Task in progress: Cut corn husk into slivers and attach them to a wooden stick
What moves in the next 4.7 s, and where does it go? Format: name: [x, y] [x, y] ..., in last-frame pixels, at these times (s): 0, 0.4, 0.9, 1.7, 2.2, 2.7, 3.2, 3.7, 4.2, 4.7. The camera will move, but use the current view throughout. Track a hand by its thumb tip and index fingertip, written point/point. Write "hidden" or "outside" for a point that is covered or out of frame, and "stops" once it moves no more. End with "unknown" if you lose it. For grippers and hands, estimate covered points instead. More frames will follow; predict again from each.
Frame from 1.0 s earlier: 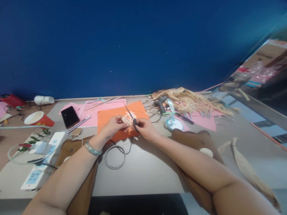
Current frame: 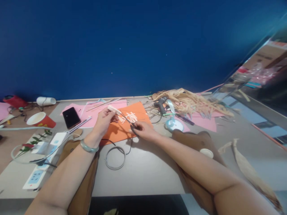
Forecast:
black-handled scissors: [130, 122] [130, 123] [130, 123] [130, 123] [130, 124] [136, 116] [131, 121] [124, 142] [129, 127] [141, 114]
small pale corn husk piece: [115, 110] [118, 113] [118, 113] [118, 114] [120, 117] [118, 116] [116, 112] [102, 107] [113, 113] [123, 119]
left hand: [118, 111]/[116, 112] [121, 115]/[120, 116] [122, 116]/[120, 116] [122, 117]/[120, 118] [124, 120]/[123, 120] [123, 119]/[121, 119] [117, 113]/[116, 113] [102, 110]/[101, 108] [119, 115]/[117, 112] [123, 123]/[121, 122]
right hand: [129, 130]/[137, 131] [129, 131]/[137, 132] [130, 131]/[136, 133] [130, 131]/[139, 132] [130, 131]/[140, 132] [135, 121]/[141, 125] [132, 127]/[138, 131] [127, 145]/[127, 142] [130, 133]/[134, 134] [143, 117]/[148, 117]

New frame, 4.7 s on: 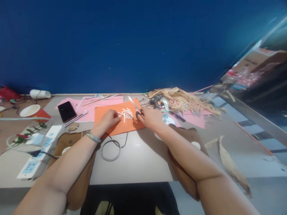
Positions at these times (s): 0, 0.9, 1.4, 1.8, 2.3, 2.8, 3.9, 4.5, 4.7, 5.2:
black-handled scissors: [136, 108] [137, 119] [140, 125] stops
small pale corn husk piece: [120, 114] [119, 115] [120, 115] [121, 114] [120, 115] [118, 113] [123, 107] [123, 108] [122, 109] [122, 111]
long wooden stick: [101, 99] [101, 99] [101, 99] [101, 99] [98, 101] [110, 99] [125, 91] [125, 91] [127, 89] [124, 92]
left hand: [119, 118]/[117, 117] [116, 118]/[116, 119] [117, 118]/[118, 120] [118, 118]/[119, 119] [118, 119]/[119, 120] [117, 115]/[116, 116] [121, 112]/[121, 113] [122, 114]/[121, 114] stops
right hand: [139, 113]/[143, 113] [143, 122]/[140, 119] [131, 115]/[131, 115] [104, 98]/[106, 96] [104, 97]/[104, 97] [125, 102]/[121, 102] [122, 108]/[125, 112] [122, 110]/[125, 112] [123, 109]/[125, 111] [123, 112]/[124, 113]

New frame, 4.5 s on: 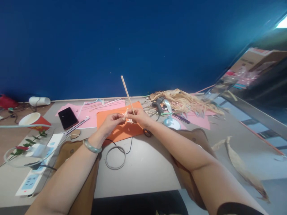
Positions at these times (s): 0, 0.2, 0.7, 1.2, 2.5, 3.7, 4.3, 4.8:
small pale corn husk piece: [126, 113] [126, 114] [126, 116] [125, 116] [120, 114] [122, 118] stops
long wooden stick: [128, 95] [130, 93] [128, 96] [128, 96] [120, 115] [121, 113] [154, 74] [186, 80]
left hand: [126, 119]/[124, 119] [126, 119]/[123, 120] [126, 121]/[125, 120] [126, 120]/[123, 120] [121, 118]/[119, 120] [124, 122]/[121, 123] stops
right hand: [125, 115]/[129, 117] [127, 114]/[129, 116] [127, 117]/[128, 118] [126, 117]/[127, 118] [131, 129]/[127, 124] [130, 128]/[132, 128] [148, 96]/[156, 99] [189, 89]/[197, 91]

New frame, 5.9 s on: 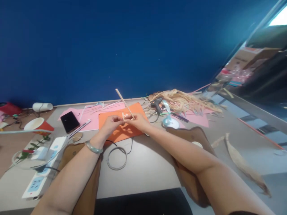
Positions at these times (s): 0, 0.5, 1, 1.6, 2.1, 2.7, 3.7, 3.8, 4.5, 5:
long wooden stick: [125, 104] [128, 99] [134, 94] [135, 96] [134, 99] [137, 94] [115, 108] [114, 108] [116, 113] [118, 110]
left hand: [124, 122]/[123, 121] [124, 120]/[123, 121] [126, 119]/[124, 120] [122, 119]/[123, 119] [124, 119]/[125, 119] [127, 118]/[124, 120] [122, 116]/[121, 117] [122, 116]/[121, 117] [125, 119]/[124, 122] [125, 119]/[124, 121]
right hand: [124, 120]/[123, 121] [125, 119]/[126, 120] [126, 117]/[130, 117] [126, 117]/[128, 117] [127, 117]/[127, 116] [126, 117]/[129, 116] [128, 113]/[129, 118] [127, 115]/[127, 119] [124, 117]/[126, 124] [125, 115]/[128, 123]

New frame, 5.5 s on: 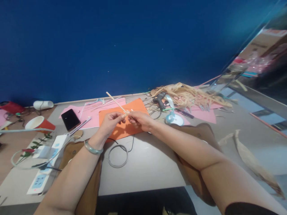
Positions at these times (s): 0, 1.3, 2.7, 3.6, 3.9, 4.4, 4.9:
small pale corn husk piece: [127, 113] [129, 112] [124, 108] [128, 116] [128, 113] [129, 113] [127, 110]
long wooden stick: [119, 105] [116, 109] [124, 103] [129, 97] [131, 97] [131, 98] [135, 95]
right hand: [126, 112]/[131, 118] [125, 116]/[128, 121] [130, 110]/[130, 114] [129, 110]/[126, 114] [130, 110]/[133, 115] [129, 112]/[131, 115] [133, 106]/[134, 111]

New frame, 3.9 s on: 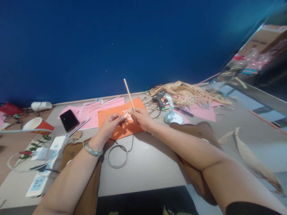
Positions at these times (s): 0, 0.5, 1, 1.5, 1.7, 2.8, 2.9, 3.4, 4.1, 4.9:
long wooden stick: [130, 97] [130, 97] [134, 95] [116, 110] [116, 110] [135, 93] [132, 97] [118, 110] [138, 87] [120, 111]
left hand: [125, 116]/[126, 119] [125, 116]/[125, 119] [122, 114]/[122, 117] [124, 116]/[122, 119] [125, 116]/[124, 119] [122, 114]/[121, 117] [121, 113]/[121, 117] [124, 116]/[123, 119] [121, 114]/[120, 118] [126, 118]/[123, 120]
right hand: [129, 110]/[132, 114] [128, 112]/[130, 115] [131, 105]/[133, 111] [124, 117]/[124, 120] [125, 116]/[126, 121] [135, 102]/[137, 110] [134, 103]/[135, 111] [124, 115]/[128, 123] [138, 98]/[141, 108] [124, 116]/[131, 124]

